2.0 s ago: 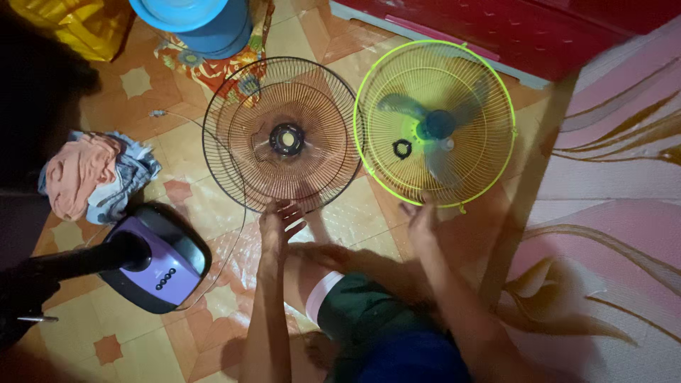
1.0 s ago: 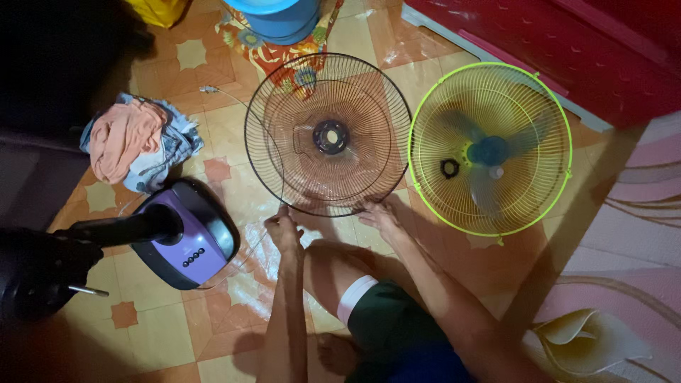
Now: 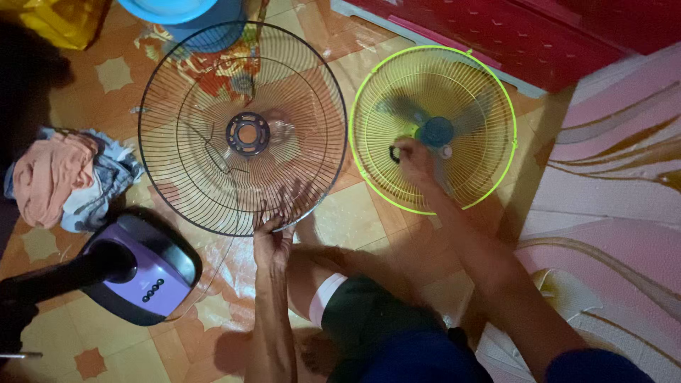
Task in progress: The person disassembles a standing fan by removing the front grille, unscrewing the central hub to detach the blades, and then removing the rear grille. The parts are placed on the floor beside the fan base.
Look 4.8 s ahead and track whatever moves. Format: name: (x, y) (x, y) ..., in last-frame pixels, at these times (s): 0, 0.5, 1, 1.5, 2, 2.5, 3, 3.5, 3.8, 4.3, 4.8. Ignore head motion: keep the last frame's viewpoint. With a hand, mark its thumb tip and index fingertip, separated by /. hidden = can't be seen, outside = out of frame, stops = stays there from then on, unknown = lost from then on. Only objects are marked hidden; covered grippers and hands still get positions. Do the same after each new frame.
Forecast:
black wire fan grille: (246, 133) (269, 126) (230, 140) (182, 173) (63, 279) (50, 317) (20, 339) (24, 331) (20, 336) (45, 317) (18, 310)
black plastic locking nut: (397, 153) (393, 157) (364, 135) (303, 113) (236, 178) (207, 245) (188, 289) (191, 258) (207, 259) (188, 246) (172, 236)
left hand: (278, 220)/(272, 200) (284, 227)/(265, 203) (248, 260)/(226, 227) (186, 312)/(156, 282) outside outside outside outside outside outside outside
right hand: (403, 153)/(397, 145) (390, 166)/(392, 148) (376, 117)/(366, 123) (314, 64)/(295, 92) (235, 181)/(243, 171) (200, 235)/(211, 233) (186, 277)/(201, 271) (192, 255)/(208, 242) (203, 248)/(218, 242) (190, 241)/(203, 233) (162, 221)/(184, 219)

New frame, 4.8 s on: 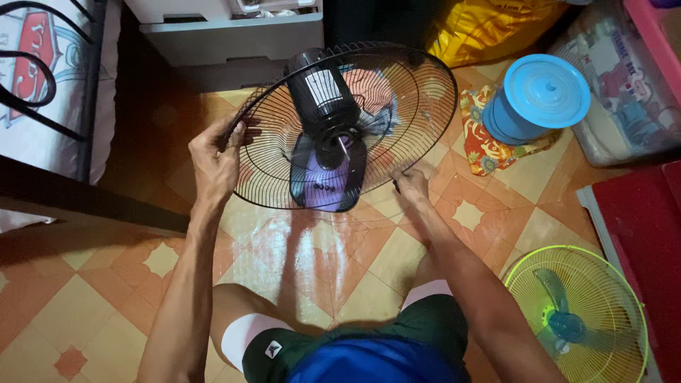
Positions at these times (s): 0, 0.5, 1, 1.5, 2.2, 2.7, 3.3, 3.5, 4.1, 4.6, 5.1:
black wire fan grille: (340, 134) (340, 130) (336, 127) (337, 124) (337, 128) (340, 128) (334, 129) (330, 129) (350, 156) (346, 176) (338, 132)
black plastic locking nut: (397, 185) (392, 174) (400, 165) (404, 165) (412, 164) (408, 172) (406, 178) (406, 182) (392, 201) (399, 196) (413, 171)
left hand: (242, 125)/(247, 112) (237, 127)/(244, 101) (231, 127)/(237, 120) (232, 143)/(240, 133) (223, 145)/(237, 119) (232, 136)/(242, 106) (240, 104)/(245, 95) (243, 78)/(246, 77) (274, 143)/(279, 135) (242, 190)/(259, 172) (236, 136)/(238, 123)
right hand: (393, 171)/(396, 183) (391, 159)/(391, 163) (402, 148)/(403, 153) (421, 123)/(424, 136) (405, 142)/(410, 158) (400, 150)/(406, 160) (393, 155)/(402, 173) (391, 163)/(395, 172) (385, 176)/(380, 183) (398, 170)/(393, 175) (407, 144)/(404, 152)

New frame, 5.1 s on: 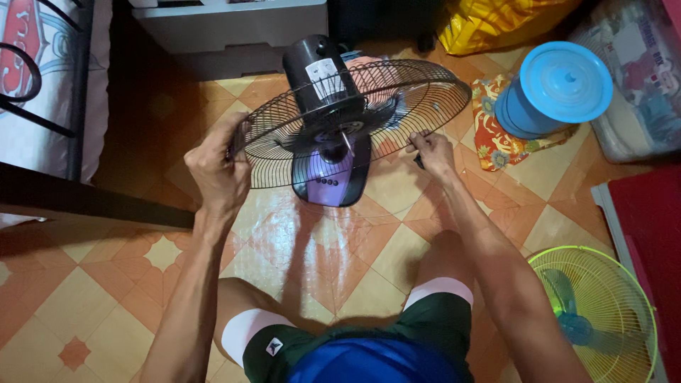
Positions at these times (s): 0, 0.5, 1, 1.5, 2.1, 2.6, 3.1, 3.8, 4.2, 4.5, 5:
black plastic locking nut: (419, 161) (427, 148) (384, 169) (360, 143) (352, 154) (346, 154) (342, 137) (338, 131) (337, 129) stops
left hand: (238, 129)/(241, 116) (228, 136)/(234, 106) (232, 132)/(238, 104) (231, 131)/(235, 102) (234, 130)/(237, 109) (231, 130)/(234, 108) (230, 134)/(236, 107) stops
right hand: (413, 133)/(410, 142) (421, 123)/(424, 124) (396, 170)/(391, 160) (373, 145)/(373, 132) (345, 166)/(363, 145) (333, 157)/(343, 138) (329, 140)/(357, 132) (323, 138)/(348, 124) (324, 137)/(352, 122) (327, 132)/(347, 129) (357, 130)/(330, 144)

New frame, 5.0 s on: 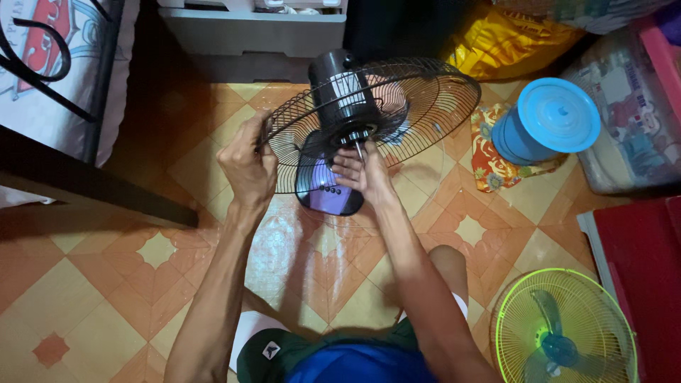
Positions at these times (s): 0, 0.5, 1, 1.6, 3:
right hand: (370, 139)/(342, 152) (367, 134)/(341, 148) (349, 137)/(354, 143) (347, 144)/(369, 141) (380, 140)/(342, 156)

